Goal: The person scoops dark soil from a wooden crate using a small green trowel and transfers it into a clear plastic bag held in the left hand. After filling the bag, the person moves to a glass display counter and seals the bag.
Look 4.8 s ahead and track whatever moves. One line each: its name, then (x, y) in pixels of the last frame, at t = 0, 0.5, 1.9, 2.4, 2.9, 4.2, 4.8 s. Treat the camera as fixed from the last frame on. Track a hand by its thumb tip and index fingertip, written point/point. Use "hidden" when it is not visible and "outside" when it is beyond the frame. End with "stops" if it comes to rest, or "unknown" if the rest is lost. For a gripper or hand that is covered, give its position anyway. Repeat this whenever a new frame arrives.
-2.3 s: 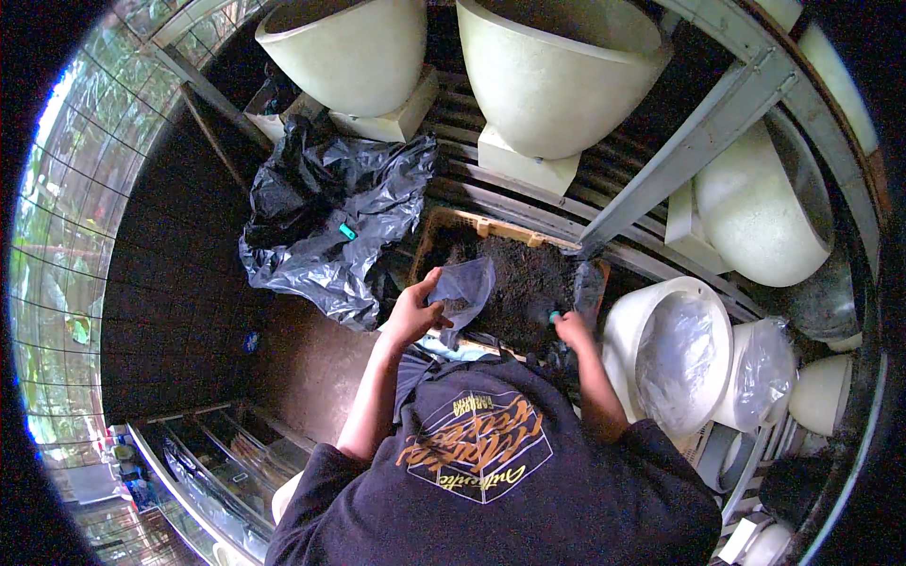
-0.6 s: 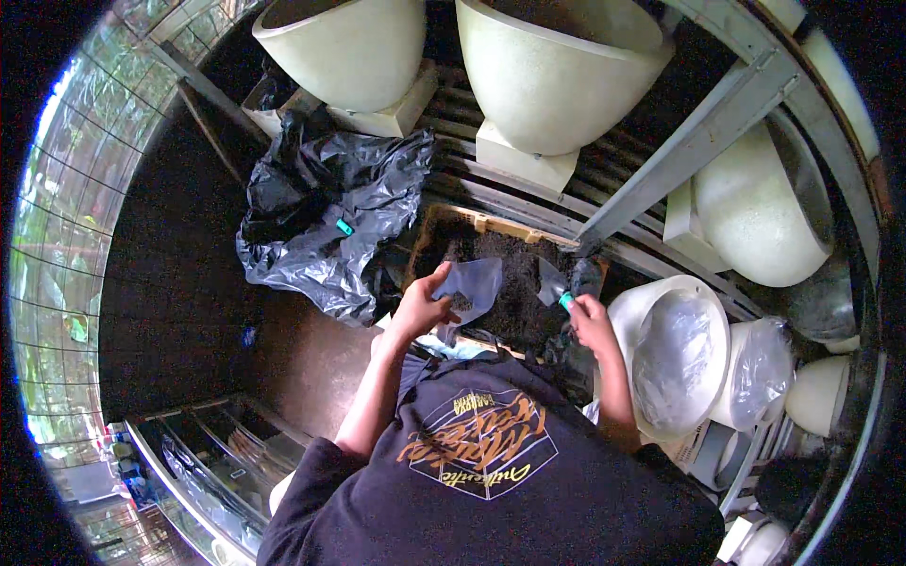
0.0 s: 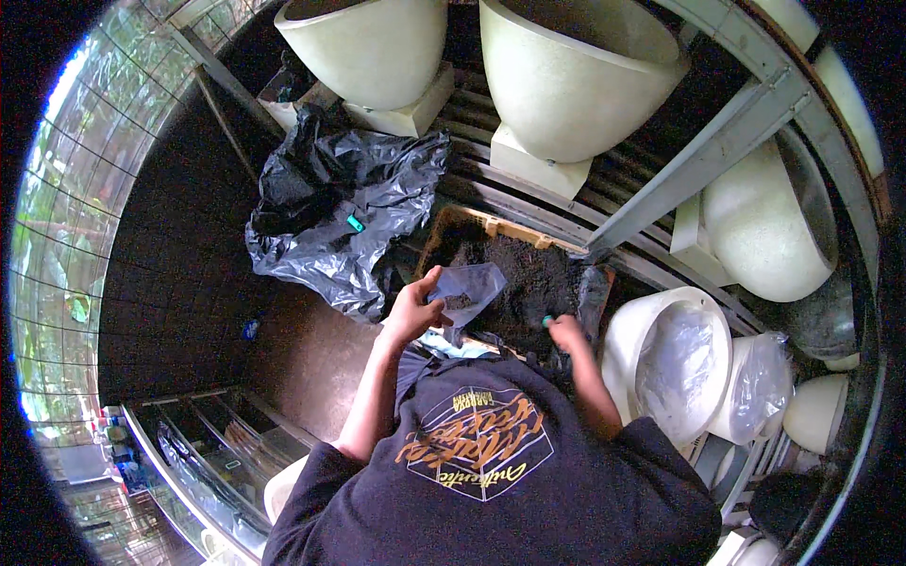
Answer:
small green-handled trowel: (545, 320) (561, 305) (556, 290) (560, 312) (538, 320) (517, 312) (512, 305)
left hand: (443, 304)/(443, 270) (450, 303)/(451, 269) (458, 298)/(459, 263) (448, 299)/(448, 264) (449, 304)/(451, 269) (437, 319)/(440, 286) (427, 329)/(429, 290)
right hand: (549, 318)/(558, 330) (568, 311)/(569, 320) (562, 299)/(565, 303) (561, 313)/(567, 324) (543, 321)/(540, 332) (521, 308)/(521, 319) (513, 301)/(515, 311)

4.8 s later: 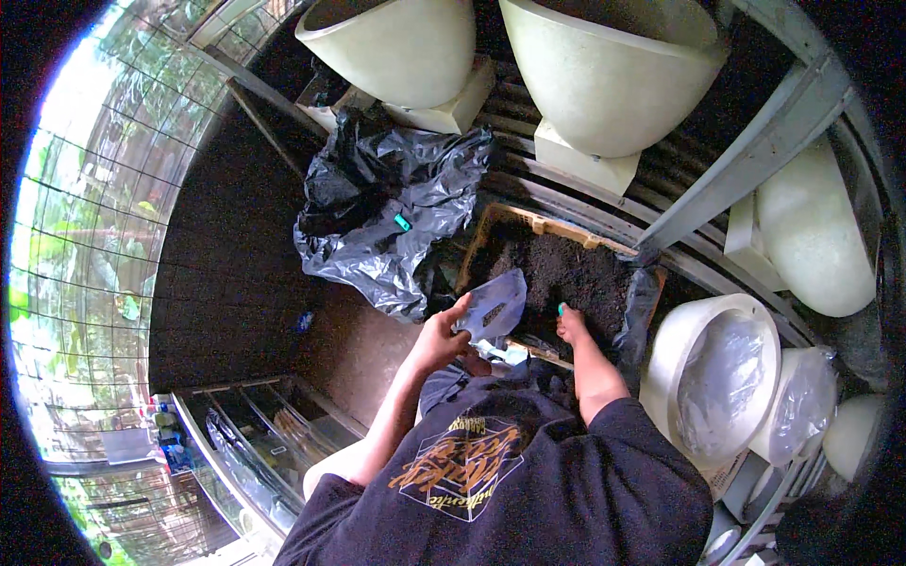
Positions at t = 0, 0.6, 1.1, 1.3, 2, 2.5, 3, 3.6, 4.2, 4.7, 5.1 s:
clear plastic bag: (494, 307) (494, 306) (495, 302) (502, 299) (514, 292) (523, 290) (514, 288) (518, 298) (511, 300) (511, 300) (505, 309)
small green-handled trowel: (561, 306) (560, 309) (562, 306) (564, 313) (606, 319) (624, 260) (524, 262) (533, 269) (586, 285) (614, 289) (586, 284)
left hand: (464, 336)/(468, 296) (463, 335)/(466, 296) (467, 329)/(471, 292) (471, 325)/(474, 286) (490, 310)/(490, 271) (504, 302)/(505, 265) (504, 299)/(505, 265) (517, 299)/(518, 263) (487, 304)/(486, 267) (478, 324)/(492, 298) (468, 330)/(484, 310)
right hand: (562, 301)/(563, 312) (562, 302)/(562, 311) (564, 300)/(564, 307) (570, 308)/(570, 316) (616, 313)/(613, 324) (633, 253)/(652, 268) (541, 258)/(548, 253) (543, 270)/(554, 260) (598, 293)/(605, 286) (615, 284)/(625, 290) (588, 285)/(596, 296)

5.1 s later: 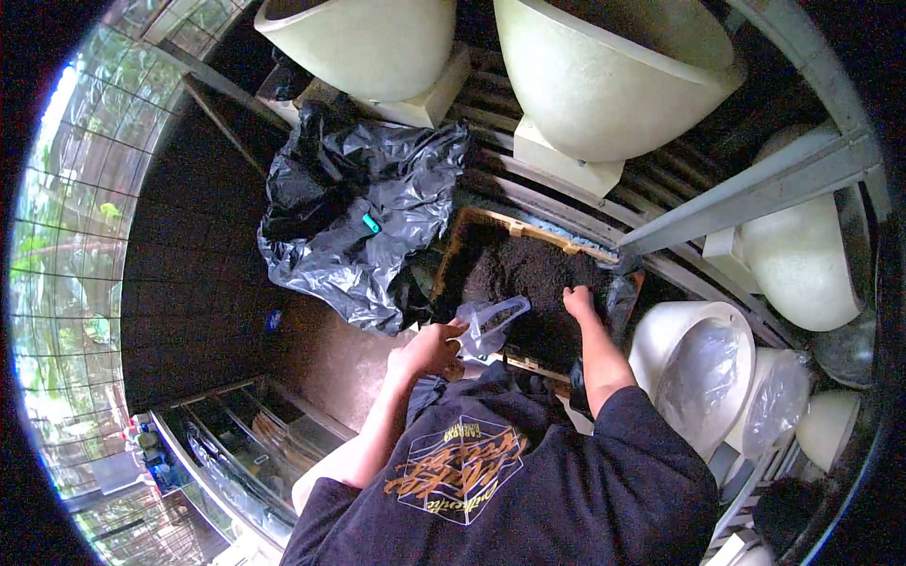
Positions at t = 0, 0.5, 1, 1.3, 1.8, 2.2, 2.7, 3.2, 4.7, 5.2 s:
clear plastic bag: (488, 324) (501, 310) (501, 304) (507, 298) (515, 294) (508, 305) (505, 301) (501, 301) (484, 328) (486, 334)
small green-handled trowel: (568, 289) (557, 292) (567, 295) (586, 297) (616, 271) (509, 269) (542, 280) (571, 254) (533, 285) (589, 333)
left hand: (451, 345)/(466, 324) (464, 336)/(476, 294) (469, 327)/(471, 283) (478, 320)/(480, 279) (496, 310)/(496, 270) (498, 309)/(500, 268) (484, 314)/(482, 273) (481, 327)/(475, 282) (452, 342)/(459, 310) (456, 362)/(461, 320)
right hand: (570, 290)/(577, 301) (554, 286)/(561, 296) (573, 292)/(573, 302) (596, 294)/(595, 303) (628, 262)/(643, 275) (521, 278)/(534, 270) (556, 282)/(577, 277) (555, 279)/(588, 254) (530, 312)/(545, 291) (589, 334)/(592, 343)

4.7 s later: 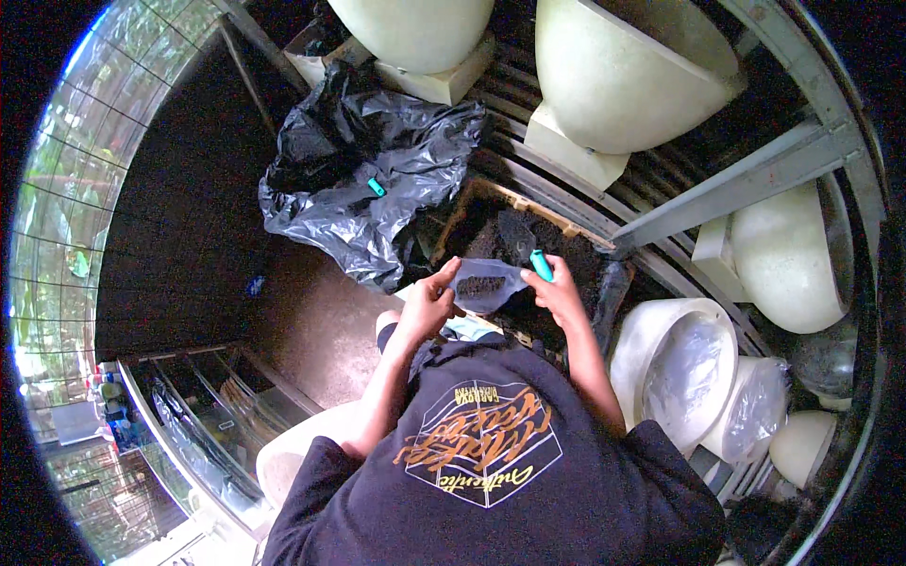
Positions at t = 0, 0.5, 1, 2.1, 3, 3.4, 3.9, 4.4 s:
clear plastic bag: (484, 286) (489, 287) (486, 288) (489, 287) (486, 287) (487, 285) (494, 282) (508, 268)
small green-handled trowel: (532, 249) (579, 308) (542, 300) (544, 295) (538, 288) (543, 291) (570, 285) (606, 246)
left hand: (453, 294)/(462, 264) (457, 313)/(465, 272) (452, 309)/(458, 269) (455, 311)/(459, 271) (450, 310)/(454, 272) (455, 302)/(460, 261) (461, 295)/(468, 255) (484, 272)/(488, 239)
right hand: (528, 274)/(542, 257) (579, 309)/(581, 318) (540, 298)/(542, 311) (540, 291)/(545, 302) (534, 285)/(542, 296) (542, 288)/(546, 296) (573, 280)/(576, 287) (614, 234)/(625, 243)

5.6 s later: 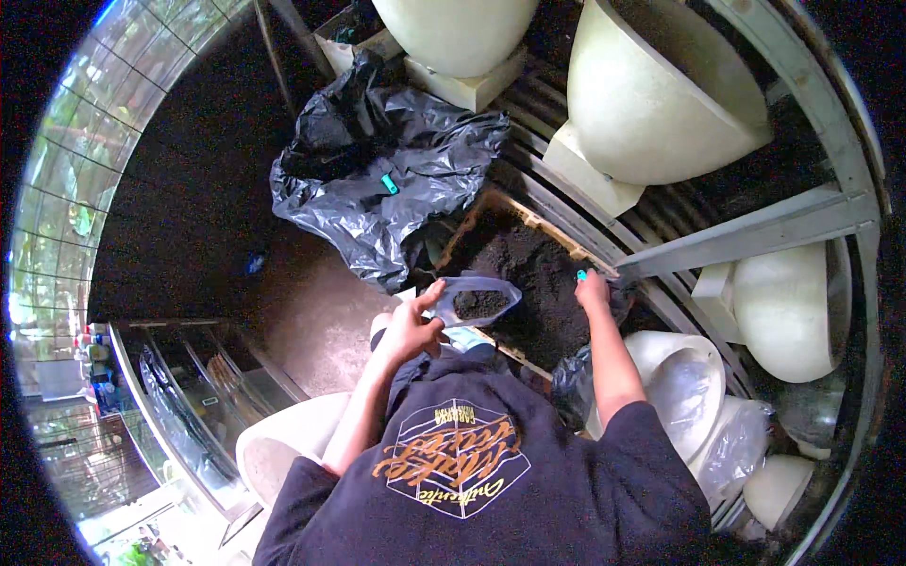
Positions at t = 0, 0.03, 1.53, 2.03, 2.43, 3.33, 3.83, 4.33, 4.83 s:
clear plastic bag: (477, 301) (476, 301) (493, 295) (489, 297) (493, 296) (485, 298) (490, 297) (498, 294) (508, 289)
small green-handled trowel: (580, 275) (574, 273) (557, 282) (562, 283) (574, 307) (533, 313) (534, 314) (545, 310) (598, 283)
left hand: (439, 324)/(443, 285) (438, 324)/(444, 285) (455, 312)/(462, 271) (452, 316)/(456, 276) (455, 314)/(462, 274) (443, 326)/(452, 287) (450, 320)/(456, 283) (460, 311)/(469, 272) (477, 302)/(483, 264)
right hand: (579, 280)/(587, 279) (572, 280)/(580, 279) (564, 288)/(564, 284) (565, 296)/(571, 281) (574, 310)/(580, 312) (530, 310)/(533, 311) (530, 312)/(534, 310) (547, 308)/(545, 308) (610, 285)/(603, 283)

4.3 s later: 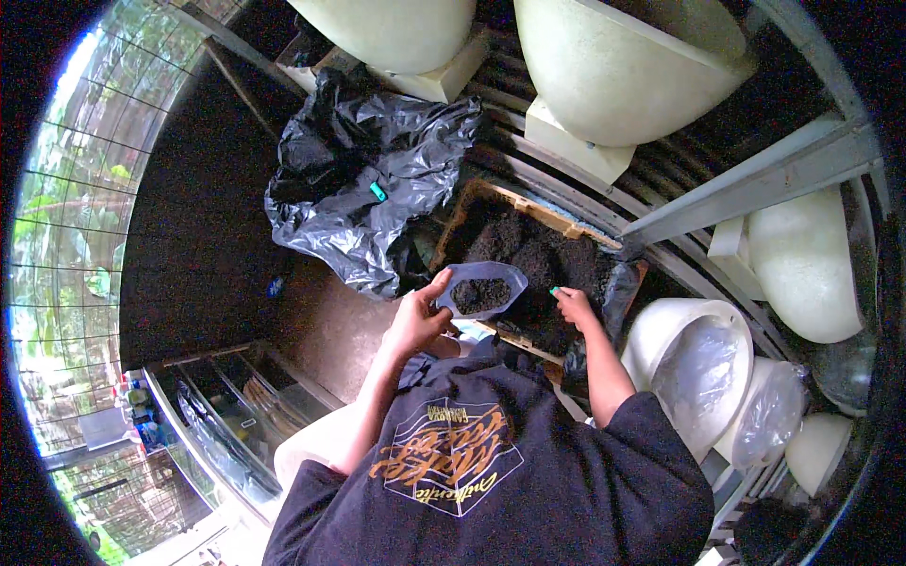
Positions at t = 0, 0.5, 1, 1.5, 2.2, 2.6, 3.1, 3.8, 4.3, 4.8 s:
clear plastic bag: (483, 290) (492, 284) (500, 283) (486, 281) (490, 280) (495, 281) (485, 284) (495, 282) stops
small green-handled trowel: (552, 291) (593, 260) (529, 258) (580, 246) (507, 279) (511, 277) (515, 289) (532, 303) stops
left hand: (445, 313)/(450, 272) (462, 301)/(464, 261) (477, 284)/(480, 249) (451, 294)/(451, 255) (464, 286)/(467, 247) (474, 296)/(476, 257) (504, 320)/(512, 281) (508, 314)/(519, 279) (491, 300)/(497, 266) (490, 297)/(497, 272)
right hand: (554, 290)/(553, 289) (605, 262)/(599, 260) (538, 248)/(562, 247) (594, 251)/(609, 253) (522, 274)/(535, 269) (520, 273)/(541, 271) (526, 283)/(531, 298) (545, 301)/(542, 312) stops

